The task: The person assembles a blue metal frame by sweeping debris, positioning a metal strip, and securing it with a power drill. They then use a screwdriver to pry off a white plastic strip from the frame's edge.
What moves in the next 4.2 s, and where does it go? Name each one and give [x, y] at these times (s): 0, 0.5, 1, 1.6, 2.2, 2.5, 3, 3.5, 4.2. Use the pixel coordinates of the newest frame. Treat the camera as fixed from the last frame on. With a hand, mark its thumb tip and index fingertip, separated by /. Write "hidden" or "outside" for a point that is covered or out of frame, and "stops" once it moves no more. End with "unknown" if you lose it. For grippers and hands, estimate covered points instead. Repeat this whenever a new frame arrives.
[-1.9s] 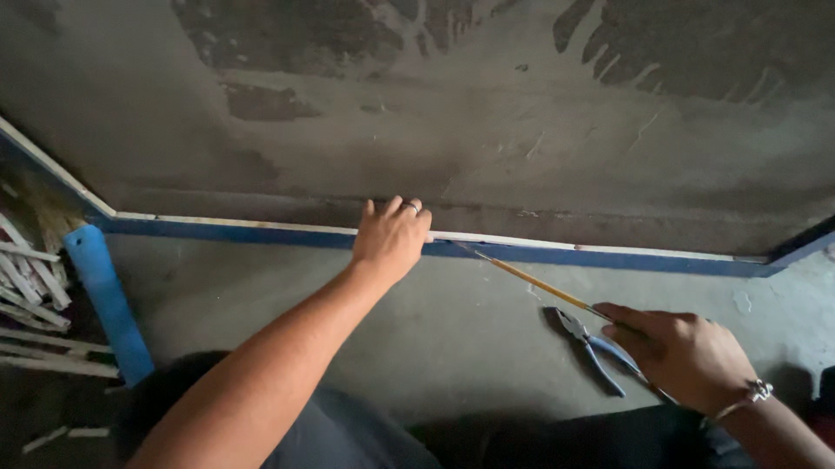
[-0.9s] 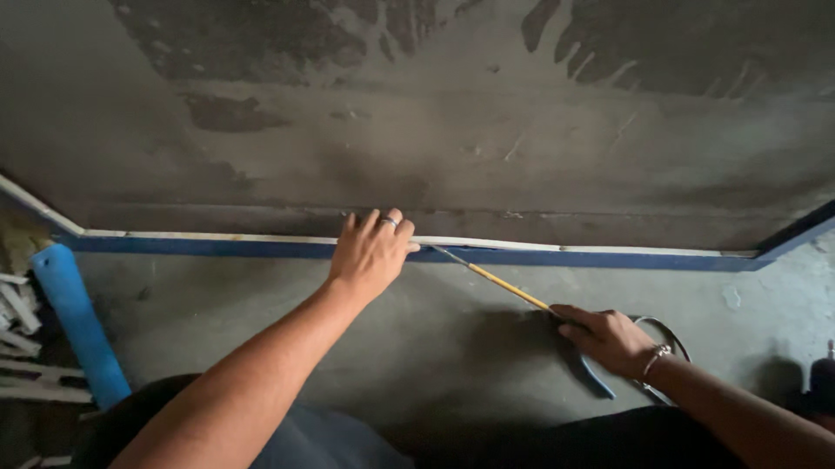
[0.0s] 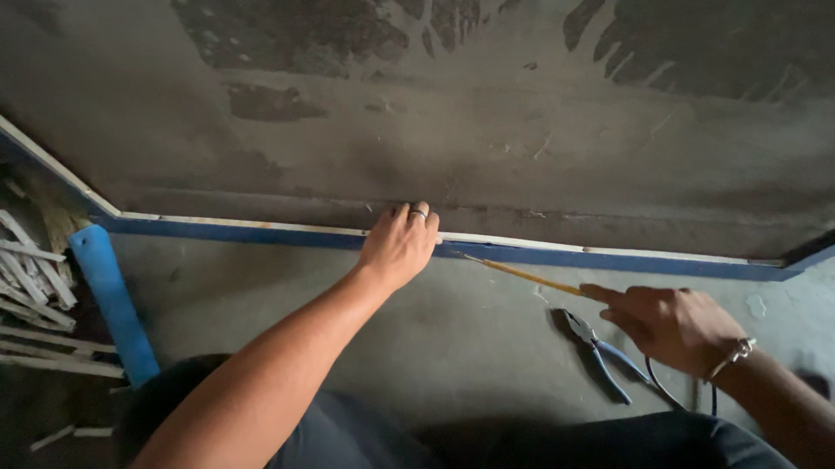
yellow-shaft screwdriver with green handle: [558, 287] [563, 276] [535, 256] [530, 254] [503, 252] [500, 251] [491, 251] [485, 246] [479, 249]
left hand: [431, 231]/[425, 224] [427, 230]/[423, 222] [432, 234]/[423, 227] [325, 243]/[319, 242] [328, 240]/[320, 238] stops
right hand: [609, 324]/[582, 287] [608, 313]/[587, 279] [573, 275]/[565, 254] [575, 273]/[577, 258] [553, 275]/[556, 256] [551, 273]/[551, 255] [536, 268]/[535, 252] [521, 260]/[524, 244] [531, 272]/[534, 255]

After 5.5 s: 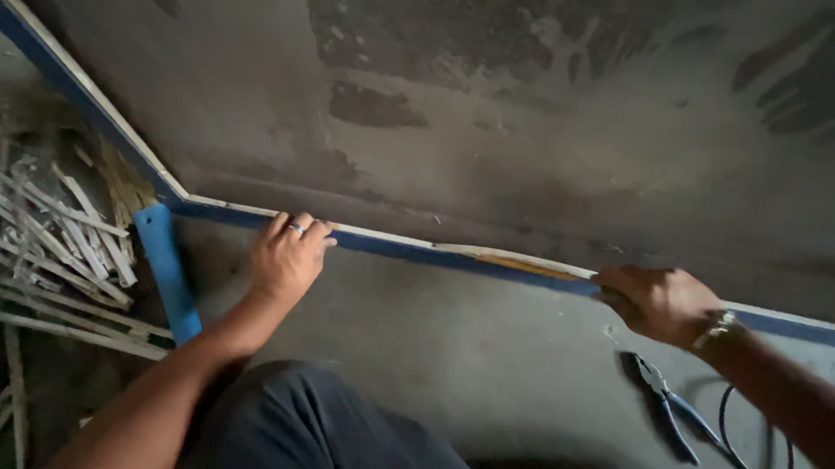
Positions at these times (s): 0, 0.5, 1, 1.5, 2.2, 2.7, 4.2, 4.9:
yellow-shaft screwdriver with green handle: [548, 272] [551, 271] [556, 261] [536, 271] [527, 265] [527, 270] [447, 234] [383, 228]
left hand: [331, 238]/[328, 228] [332, 238]/[328, 227] [332, 238]/[327, 229] [334, 239]/[328, 230] [332, 237]/[322, 233] [333, 235]/[308, 217] [207, 199]/[167, 172] [210, 197]/[168, 173]
right hand: [594, 301]/[593, 282] [603, 293]/[598, 285] [619, 299]/[609, 275] [587, 297]/[581, 277] [571, 288]/[564, 267] [571, 297]/[569, 273] [508, 260]/[504, 239] [432, 255]/[441, 238]

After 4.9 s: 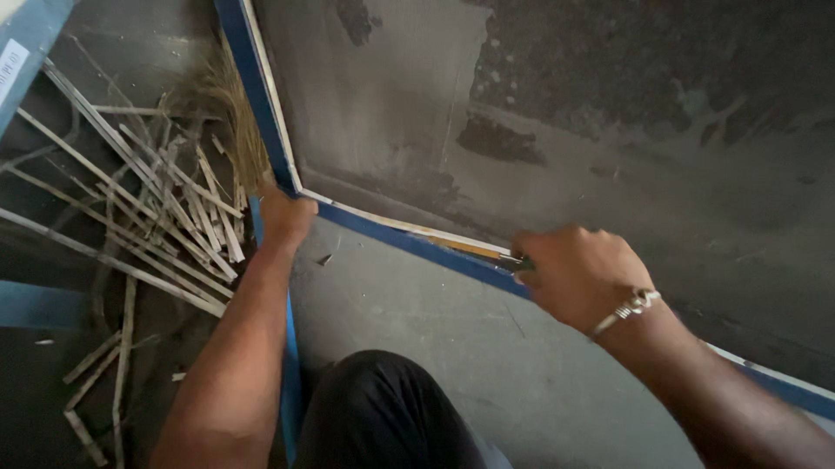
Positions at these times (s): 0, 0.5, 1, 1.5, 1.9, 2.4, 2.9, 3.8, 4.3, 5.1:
yellow-shaft screwdriver with green handle: [483, 251] [486, 266] [441, 233] [439, 244] [380, 199] [441, 248] [492, 291] [493, 270] [490, 267] [487, 266]
white plastic strip: [417, 229] [417, 229] [417, 229] [417, 229] [407, 152] [420, 169] [294, 115] [240, 122] [418, 228] [334, 143]
left hand: [312, 198]/[281, 171] [309, 192]/[277, 168] [310, 195]/[287, 170] [311, 190]/[278, 167] [312, 197]/[277, 173] [345, 216]/[297, 187] [330, 174]/[322, 172] [318, 182]/[319, 180] [351, 200]/[359, 194] [336, 194]/[340, 190]
right hand: [528, 284]/[534, 270] [522, 298]/[523, 280] [478, 255]/[482, 242] [467, 269]/[469, 248] [412, 188]/[422, 187] [483, 278]/[482, 253] [537, 338]/[543, 322] [549, 306]/[542, 289] stops

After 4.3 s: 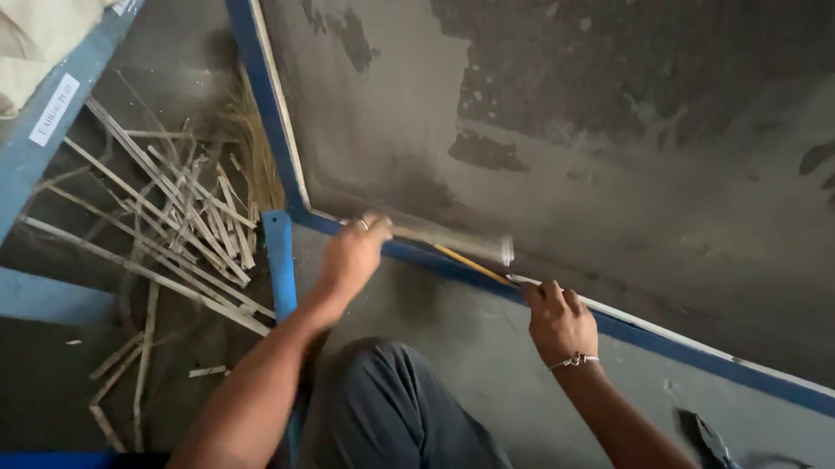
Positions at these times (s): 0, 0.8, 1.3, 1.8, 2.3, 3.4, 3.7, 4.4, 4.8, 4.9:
yellow-shaft screwdriver with green handle: [485, 271] [482, 270] [481, 269] [477, 267] [477, 264] [482, 264] [485, 264] [428, 253] stops
white plastic strip: [417, 236] [341, 159] [404, 192] [421, 224] [371, 182] [253, 164] [230, 213] [244, 224] stops
left hand: [356, 210]/[363, 205] [342, 205]/[346, 202] [367, 224]/[372, 214] [375, 219]/[376, 210] [360, 208]/[360, 204] [279, 200]/[265, 211] [285, 206]/[225, 191] [344, 228]/[286, 194] stops
right hand: [541, 303]/[529, 287] [540, 306]/[529, 288] [536, 302]/[525, 285] [532, 299]/[521, 278] [530, 294]/[521, 278] [533, 293]/[523, 274] [540, 290]/[525, 272] [459, 280]/[456, 258] [460, 277]/[461, 259] [462, 278]/[464, 261]

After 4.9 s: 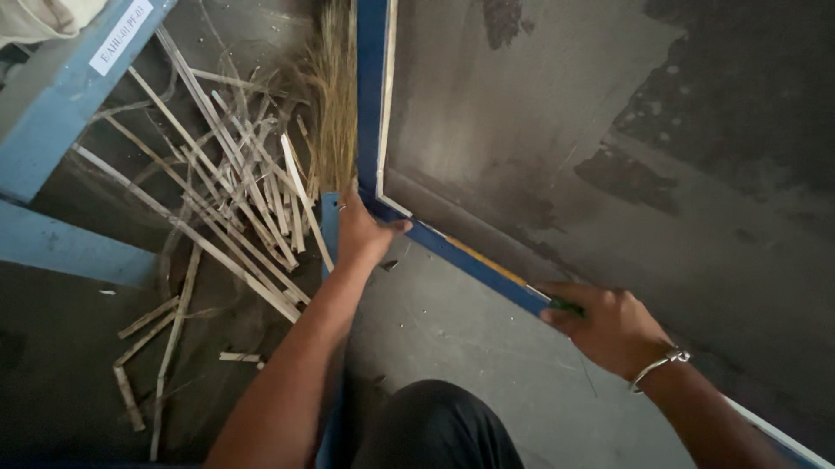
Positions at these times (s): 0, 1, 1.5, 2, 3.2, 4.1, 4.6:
yellow-shaft screwdriver with green handle: [506, 272] [505, 275] [504, 252] [494, 268] [498, 317] [514, 272] [515, 263]
short white plastic strip piece: [395, 206] [395, 206] [395, 206] [395, 206] [401, 199] [417, 212] [465, 189]
left hand: [410, 223]/[359, 175] [409, 227]/[353, 182] [409, 228]/[363, 183] [407, 228]/[355, 182] [400, 198]/[392, 188] [413, 209]/[404, 207] [445, 194]/[434, 186]
right hand: [545, 318]/[547, 295] [549, 320]/[540, 287] [559, 293]/[553, 276] [528, 305]/[520, 275] [553, 349]/[553, 336] [554, 329]/[561, 310] [548, 320]/[559, 310]

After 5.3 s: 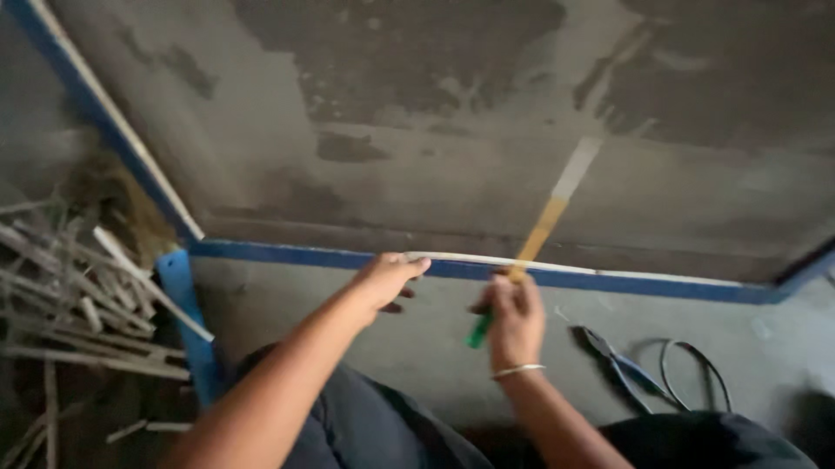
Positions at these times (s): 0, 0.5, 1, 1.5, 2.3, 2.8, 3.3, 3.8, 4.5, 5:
yellow-shaft screwdriver with green handle: [530, 250] [684, 301] [666, 309] [658, 304] [652, 303] [653, 302] [657, 302] [653, 304] [654, 306] [566, 284]
long white plastic strip: [496, 261] [481, 259] [479, 252] [600, 195] [581, 209] [498, 247] [487, 273] [695, 353] [455, 332] [275, 316]
left hand: [427, 264]/[425, 269] [439, 251]/[439, 258] [445, 232]/[443, 236] [634, 193]/[610, 190] [589, 202]/[572, 196] [462, 234]/[463, 240] [429, 264]/[437, 274] [732, 396]/[739, 374] [281, 280]/[264, 254] [515, 296]/[508, 278]
right hand: [498, 276]/[494, 272] [651, 290]/[654, 289] [628, 284]/[638, 294] [616, 280]/[618, 286] [609, 275]/[620, 290] [608, 276]/[623, 291] [612, 275]/[626, 292] [610, 272]/[606, 287] [632, 293]/[622, 294] [631, 261]/[621, 272]

